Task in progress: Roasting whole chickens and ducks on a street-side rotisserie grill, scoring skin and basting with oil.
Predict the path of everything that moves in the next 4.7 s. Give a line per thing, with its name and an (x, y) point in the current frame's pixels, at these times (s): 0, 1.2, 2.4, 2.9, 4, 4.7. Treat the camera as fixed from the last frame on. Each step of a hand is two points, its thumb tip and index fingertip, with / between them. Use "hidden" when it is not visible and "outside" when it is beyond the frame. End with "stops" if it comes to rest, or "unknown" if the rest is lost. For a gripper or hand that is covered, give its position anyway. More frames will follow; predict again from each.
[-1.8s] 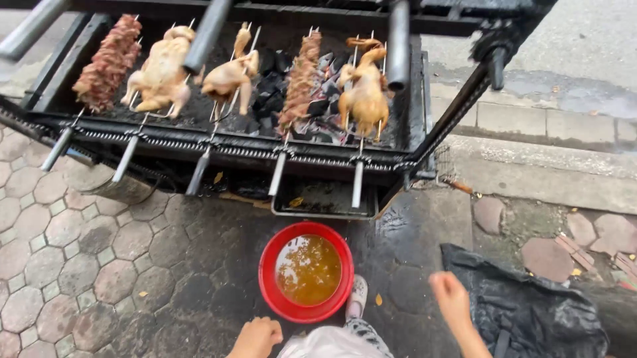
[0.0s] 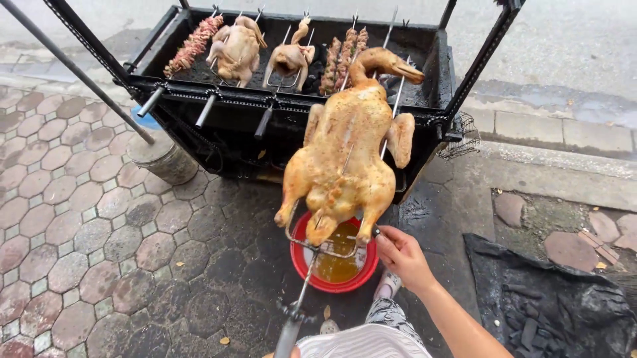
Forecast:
golden roasted duck on a metal spit: (346, 154) (363, 117) (377, 112) (379, 109) (375, 106) (366, 110)
knife with a brown handle: (366, 234) hidden hidden (405, 126) (376, 144) hidden
left hand: (306, 353)/(294, 356) (336, 245)/(343, 266) (355, 243)/(361, 263) (349, 246)/(355, 268) (344, 246)/(350, 267) (334, 243)/(340, 264)
right hand: (381, 237)/(372, 233) (420, 89)/(418, 81) (438, 41)/(440, 34) (414, 127)/(397, 124) (415, 165)/(406, 148) (433, 138)/(422, 127)

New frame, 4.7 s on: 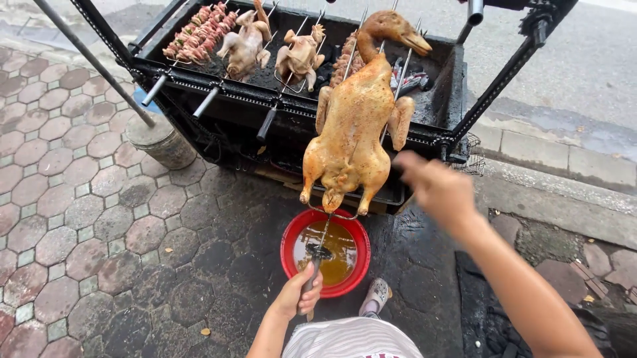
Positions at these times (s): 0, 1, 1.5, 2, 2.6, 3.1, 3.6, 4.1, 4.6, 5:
golden roasted duck on a metal spit: (354, 127) (347, 128) (351, 121) (351, 123) (354, 128) (350, 122) (320, 187) (392, 100) (415, 68) (412, 67)
knife with a brown handle: hidden (398, 177) (393, 91) (381, 104) (390, 149) (397, 180) (336, 257) (399, 180) (483, 201) (466, 166)
left hand: (309, 260)/(314, 283) (293, 256)/(291, 263) (310, 252)/(306, 255) (312, 255)/(306, 255) (320, 258)/(314, 255) (311, 273)/(308, 278) (273, 341)/(270, 332) (356, 229)/(349, 226) (385, 160)/(382, 158) (371, 168)/(363, 162)
right hand: (415, 166)/(404, 155) (420, 196)/(417, 182) (423, 104)/(422, 92) (409, 121)/(409, 107) (392, 194)/(386, 182) (408, 207)/(407, 209) (340, 262)/(336, 261) (405, 193)/(401, 195) (487, 218)/(483, 218) (470, 179)/(478, 176)

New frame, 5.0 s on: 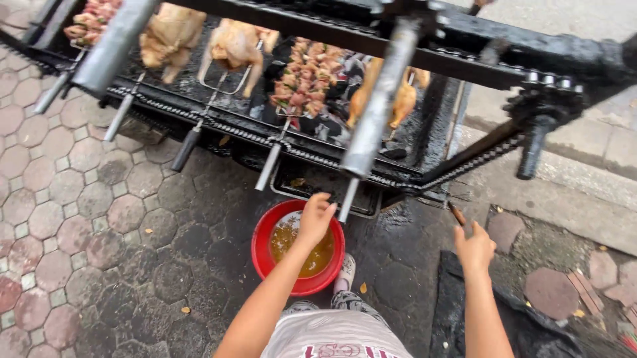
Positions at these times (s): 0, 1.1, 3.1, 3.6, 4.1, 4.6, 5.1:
long metal tongs: hidden hidden (269, 170) (288, 232) (326, 356) (329, 305) (294, 204)
left hand: (334, 206)/(327, 196) (196, 343)/(196, 335) unknown
right hand: (452, 225)/(463, 220) outside (270, 174)/(271, 175) unknown

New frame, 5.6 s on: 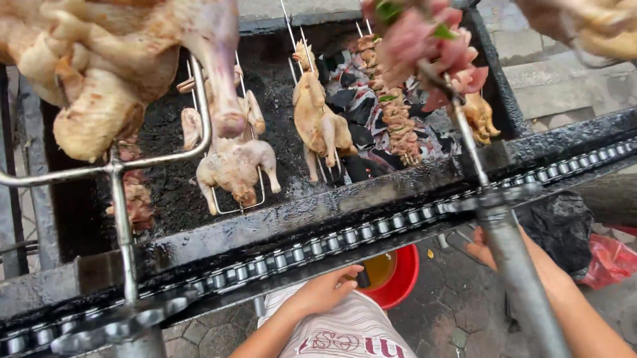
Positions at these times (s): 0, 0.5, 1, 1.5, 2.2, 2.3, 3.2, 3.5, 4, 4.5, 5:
long metal tongs: (453, 241) (436, 230) (409, 204) (380, 179) (360, 166) (357, 171) (346, 120) (344, 118) (344, 110) (334, 113) hidden
small chicken on a black-handled spit: (318, 121) (318, 121) (314, 113) (304, 108) (296, 111) (301, 111) (292, 110) (290, 110) (289, 108) (295, 105) (288, 106)
left hand: (353, 286)/(359, 269) (358, 297)/(364, 280) (357, 264)/(354, 264) (338, 260)/(343, 271) (330, 267)/(324, 276) (335, 275)/(324, 277) (322, 288)/(299, 266) (320, 284)/(297, 260) (322, 278)/(299, 255) (323, 275)/(299, 250) (324, 273)/(299, 250)
right hand: (468, 251)/(482, 241) (454, 255)/(467, 257) (433, 235)/(446, 239) (406, 213)/(415, 217) (366, 186)/(373, 190) (366, 184)/(373, 188) (349, 151)/(361, 136) (344, 154)/(354, 140) (349, 146)/(362, 134) (350, 162)/(362, 149) (354, 148)/(364, 134)

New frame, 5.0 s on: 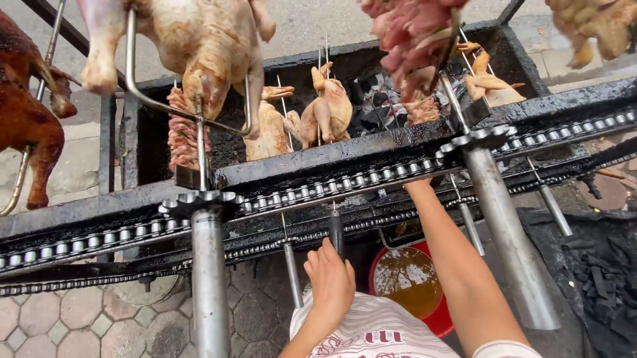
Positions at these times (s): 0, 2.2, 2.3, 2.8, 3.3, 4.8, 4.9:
small chicken on a black-handled spit: (327, 113) (331, 110) (334, 111) (335, 110) (332, 115) (339, 108) (342, 105)
left hand: (346, 262)/(326, 238) (345, 256)/(324, 234) (343, 256)/(323, 234) (342, 256)/(322, 231) (345, 255)/(325, 231) (358, 253)/(336, 230) (360, 252)/(338, 229)
right hand: (390, 159)/(402, 147) (398, 167)/(401, 161) (407, 180)/(408, 179) (393, 177)/(400, 163) (371, 177)/(381, 169) (409, 215)/(413, 220) (415, 214)/(419, 219)

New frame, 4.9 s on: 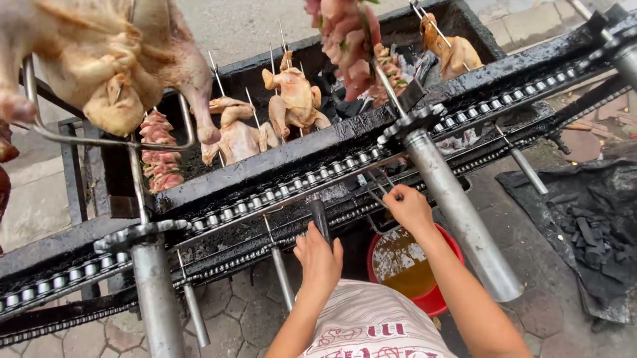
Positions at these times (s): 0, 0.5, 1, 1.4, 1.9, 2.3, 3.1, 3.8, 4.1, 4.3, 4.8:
long metal tongs: (372, 177) (373, 171) (374, 166) (375, 162) (416, 190) (432, 206) (457, 223) (449, 210) (441, 210) (440, 221) (433, 227)
small chicken on a black-handled spit: (295, 99) (303, 104) (297, 101) (296, 100) (302, 112) (317, 120) (313, 122) (319, 127) (314, 130) stops
left hand: (337, 242)/(312, 223) (344, 240)/(319, 220) (345, 240)/(318, 221) (348, 240)/(321, 220) (378, 263)/(356, 246) (391, 274)/(375, 257) (383, 256)/(381, 256) (382, 261)/(373, 255) (371, 262)/(363, 252) (357, 260)/(353, 249) (356, 266)/(354, 257)
right hand: (386, 195)/(391, 200) (369, 162)/(382, 158) (368, 167)/(379, 166) (386, 175)/(392, 177) (456, 231)/(463, 232) (492, 261)/(500, 255) (523, 272)/(523, 270) (490, 231)/(500, 225) (496, 259)/(508, 252) (497, 285)/(515, 284) (482, 297)/(494, 304)

